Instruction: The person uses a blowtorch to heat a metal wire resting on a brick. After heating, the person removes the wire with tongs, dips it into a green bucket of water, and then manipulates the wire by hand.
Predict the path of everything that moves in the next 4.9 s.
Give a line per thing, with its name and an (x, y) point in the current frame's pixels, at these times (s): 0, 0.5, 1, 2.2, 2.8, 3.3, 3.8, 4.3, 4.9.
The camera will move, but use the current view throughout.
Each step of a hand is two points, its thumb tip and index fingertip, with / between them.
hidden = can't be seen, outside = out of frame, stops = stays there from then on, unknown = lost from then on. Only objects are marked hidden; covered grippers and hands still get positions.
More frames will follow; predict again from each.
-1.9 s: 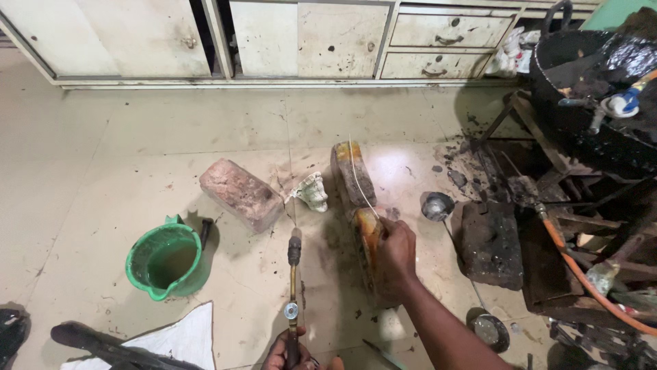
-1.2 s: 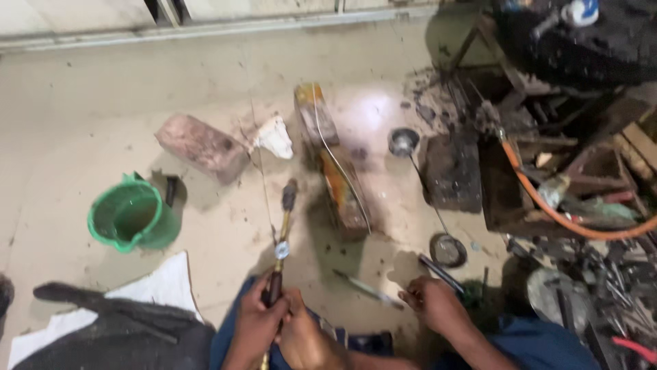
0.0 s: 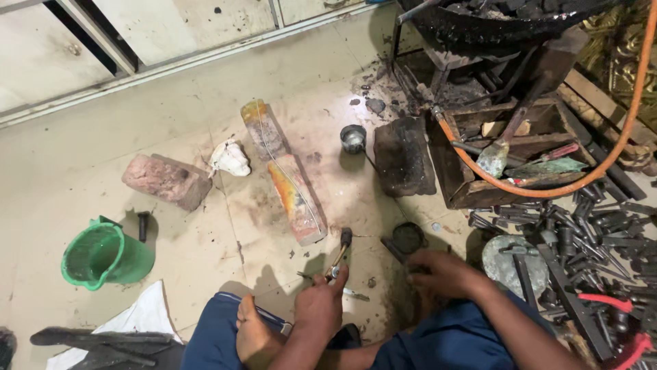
brass blowtorch: (336, 265) (340, 256) (337, 255) (322, 249) (320, 249) (315, 250) (320, 253) (337, 271) (325, 268)
green and black gas lighter: (398, 254) (363, 217) (366, 218) (358, 220) (357, 219) (356, 218) (363, 221) (378, 251) (372, 260)
left hand: (330, 297)/(346, 263) (347, 271)/(329, 270) (335, 268)/(331, 273) (324, 257)/(311, 270) (317, 257)/(310, 268) (310, 253)/(302, 267) (325, 263)/(310, 263) (327, 321)/(325, 301) (326, 332)/(317, 302)
right hand: (406, 278)/(402, 263) (376, 193)/(368, 205) (379, 195)/(373, 208) (371, 202)/(361, 210) (368, 201)/(359, 209) (362, 200)/(355, 207) (370, 198)/(361, 208) (358, 277)/(363, 251) (305, 292)/(314, 284)

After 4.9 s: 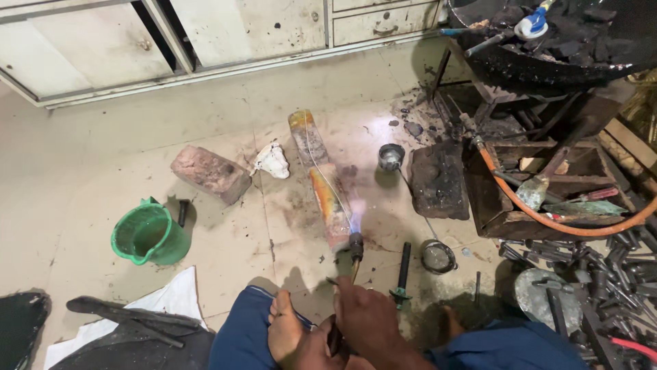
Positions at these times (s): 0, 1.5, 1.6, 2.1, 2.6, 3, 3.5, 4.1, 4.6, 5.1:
brass blowtorch: (352, 277) (347, 286) (346, 285) (344, 282) (342, 303) (339, 315) (343, 321) (339, 322) stops
metal tweezers: (333, 282) (333, 282) (333, 282) (333, 282) (333, 282) (333, 282) (345, 288) (385, 269) (372, 260) (370, 261)
left hand: (344, 343)/(337, 311) (331, 354)/(331, 325) (331, 351)/(327, 322) (333, 349)/(332, 313) (328, 361)/(337, 328) outside/(331, 333) outside/(330, 345) outside/(327, 346) stops
right hand: (334, 297)/(342, 291) (331, 313)/(331, 300) (330, 313)/(330, 299) (329, 306)/(332, 293) (331, 324)/(342, 277) (410, 312)/(414, 297) (357, 310)/(354, 291) (390, 286)/(395, 279) (380, 270)/(380, 266) (378, 270)/(380, 265)

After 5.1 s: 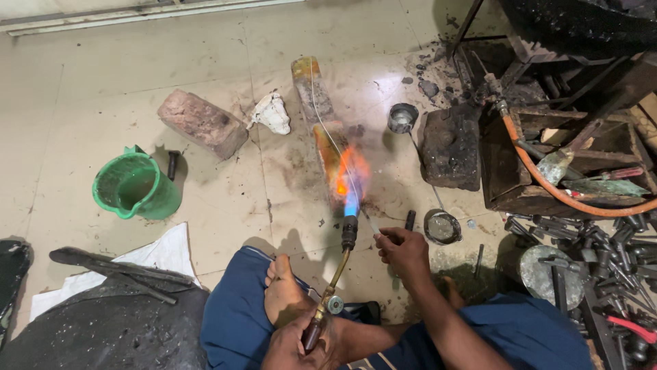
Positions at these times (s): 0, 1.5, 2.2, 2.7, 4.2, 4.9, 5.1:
brass blowtorch: (333, 285) (328, 272) stops
metal tweezers: (374, 228) (369, 260) (372, 248) stops
left hand: (317, 346)/(317, 305) (318, 326)/(317, 293) (317, 336)/(317, 300) (314, 340)/(315, 303) (312, 332)/(315, 300) (312, 338)/(318, 300) (312, 338)/(318, 298)
right hand: (378, 237)/(380, 232) (376, 269)/(376, 269) (379, 259)/(383, 255) stops

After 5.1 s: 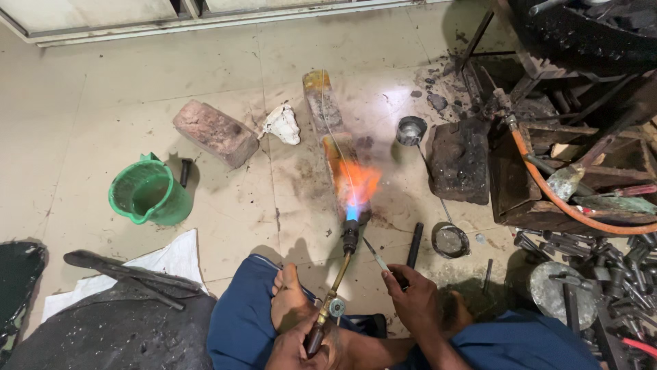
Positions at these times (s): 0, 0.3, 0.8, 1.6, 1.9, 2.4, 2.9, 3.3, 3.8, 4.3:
brass blowtorch: (336, 285) (336, 285) (336, 284) (330, 260) (330, 256) (334, 260) (336, 264) (334, 272) stops
thin metal wire: (335, 142) (335, 142) (335, 142) (335, 142) (335, 142) (332, 136) (338, 151) (340, 159) stops
metal tweezers: (379, 260) (379, 260) (379, 261) (382, 259) (382, 235) (367, 221) (377, 241) (378, 256) (392, 263) (395, 265)
left hand: (316, 350)/(323, 309) (318, 350)/(322, 311) (318, 349)/(322, 311) (320, 321)/(317, 286) (324, 315)/(323, 283) (325, 321)/(320, 290) (327, 324)/(323, 293) (321, 336)/(319, 301) stops
right hand: (385, 271)/(389, 266) (384, 272)/(389, 267) (385, 271)/(388, 266) (388, 271)/(392, 265) (387, 243)/(393, 236) (369, 231)/(374, 227) (379, 256)/(383, 257) (382, 271)/(385, 270) (393, 278)/(396, 274) (398, 281)/(401, 276)

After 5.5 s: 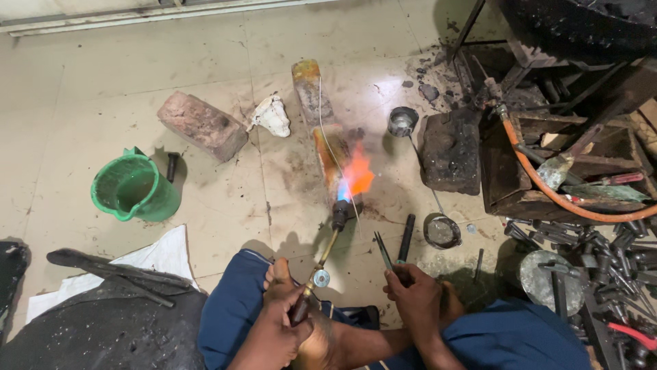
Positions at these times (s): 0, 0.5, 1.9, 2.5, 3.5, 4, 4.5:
metal tweezers: (385, 256) (384, 255) (383, 255) (381, 253) (380, 254) (372, 247) (370, 244)
left hand: (311, 325)/(312, 292) (308, 327)/(310, 296) (312, 316)/(309, 282) (309, 321)/(308, 290) (315, 310)/(315, 279) stops
right hand: (389, 272)/(391, 268) (388, 271)/(391, 267) (386, 270)/(390, 266) (385, 269)/(389, 265) (384, 269)/(386, 265) (378, 262)/(379, 258) (376, 259)/(378, 255)

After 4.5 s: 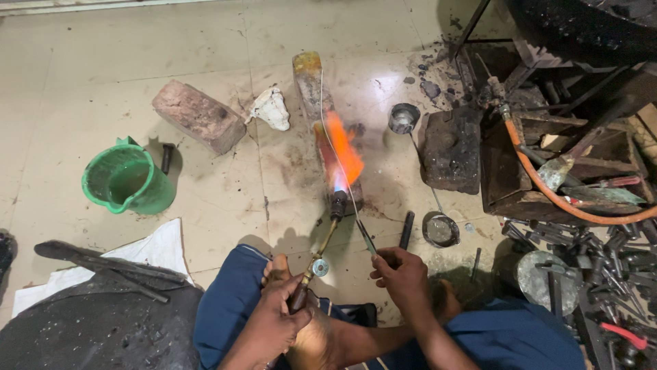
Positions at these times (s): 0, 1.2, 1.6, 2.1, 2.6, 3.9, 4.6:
thin metal wire: (333, 147) (341, 170) stops
metal tweezers: (369, 242) (389, 270) (391, 270) (398, 276) (418, 270) stops
right hand: (374, 256)/(375, 253) (397, 286)/(397, 281) (399, 287)/(399, 282) (407, 297)/(412, 292) (426, 291)/(426, 285) (421, 289)/(421, 284) (421, 289)/(420, 283)

